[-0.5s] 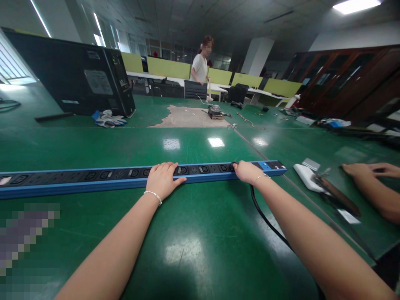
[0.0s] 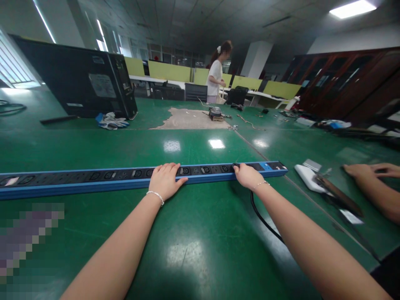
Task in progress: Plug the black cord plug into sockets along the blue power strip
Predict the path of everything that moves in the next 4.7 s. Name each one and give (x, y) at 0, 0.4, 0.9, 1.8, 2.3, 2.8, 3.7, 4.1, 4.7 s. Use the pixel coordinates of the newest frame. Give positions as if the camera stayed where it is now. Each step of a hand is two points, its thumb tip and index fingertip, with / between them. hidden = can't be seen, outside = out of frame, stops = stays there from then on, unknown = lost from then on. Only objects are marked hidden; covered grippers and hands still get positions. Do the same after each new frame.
black power plug with cord: (238, 167) (228, 159) (200, 168) (199, 173) (198, 169) (201, 165) (189, 137) (157, 167) (161, 169)
left hand: (186, 178)/(180, 166) (186, 178)/(180, 166) (186, 178)/(180, 166) (186, 178)/(180, 166) (201, 166)/(194, 164) (202, 164)/(201, 166) (194, 142)/(188, 139) (161, 164)/(157, 166) (167, 168)/(162, 165)
right hand: (234, 167)/(239, 172) (228, 156)/(231, 167) (198, 165)/(202, 170) (193, 176)/(195, 176) (216, 169)/(213, 165) (214, 170)/(211, 165) (202, 176)/(201, 166) stops

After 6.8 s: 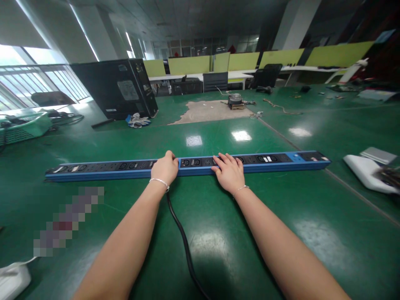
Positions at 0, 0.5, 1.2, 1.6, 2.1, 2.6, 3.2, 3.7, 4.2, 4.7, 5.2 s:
black power plug with cord: (172, 163) (133, 156) (138, 163) (141, 163) (141, 163) (141, 162) (139, 164) (157, 153) (171, 160) stops
left hand: (175, 158)/(172, 158) (137, 153)/(133, 154) (141, 160)/(138, 161) (145, 162)/(142, 161) (145, 161)/(143, 161) (145, 161)/(143, 161) (143, 162)/(141, 162) (156, 148)/(155, 150) (173, 157)/(170, 158) (175, 158)/(172, 158) (177, 159)/(175, 157)

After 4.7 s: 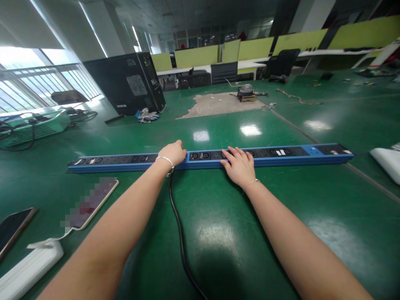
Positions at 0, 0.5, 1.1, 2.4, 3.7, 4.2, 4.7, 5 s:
black power plug with cord: (181, 153) (182, 154) (183, 155) (182, 154) (214, 152) (216, 152) stops
left hand: (184, 151)/(181, 151) (186, 152)/(184, 150) (186, 152)/(184, 151) (185, 152)/(183, 150) (216, 147)/(212, 147) (219, 149)/(213, 145) (222, 153)/(216, 147) (222, 151)/(217, 148)

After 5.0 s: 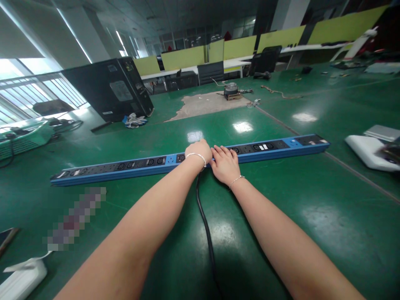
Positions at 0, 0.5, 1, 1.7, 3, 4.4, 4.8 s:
black power plug with cord: (204, 154) (203, 154) (204, 156) (206, 155) (250, 134) (250, 148) (250, 148)
left hand: (208, 151)/(204, 148) (188, 158)/(185, 151) (191, 163)/(185, 153) stops
right hand: (212, 159)/(211, 149) (210, 151)/(209, 146) (201, 152)/(202, 155) (201, 152)/(204, 156) (247, 133)/(246, 135) (246, 146)/(253, 147) (246, 147)/(253, 147)

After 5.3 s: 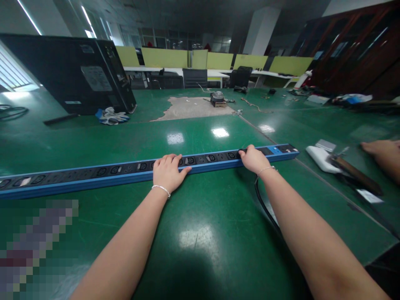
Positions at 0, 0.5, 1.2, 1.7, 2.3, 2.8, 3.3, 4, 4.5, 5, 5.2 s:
black power plug with cord: (243, 152) (259, 134) (272, 148) (269, 149) (269, 149) (269, 150) (270, 150) (272, 150) (272, 150) (293, 138) (283, 146)
right hand: (241, 151)/(246, 151) (258, 135)/(261, 137) (269, 146)/(274, 147) (267, 145)/(272, 148) stops

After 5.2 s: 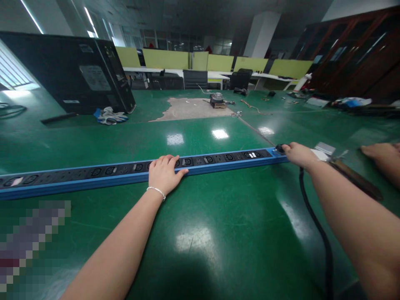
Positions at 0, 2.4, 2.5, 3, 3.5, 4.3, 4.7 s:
black power plug with cord: (281, 148) (286, 137) (277, 144) (269, 150) (269, 152) stops
right hand: (283, 146)/(286, 152) (289, 134)/(292, 142) (278, 141)/(282, 149) (268, 148)/(273, 153) (267, 150)/(271, 153) stops

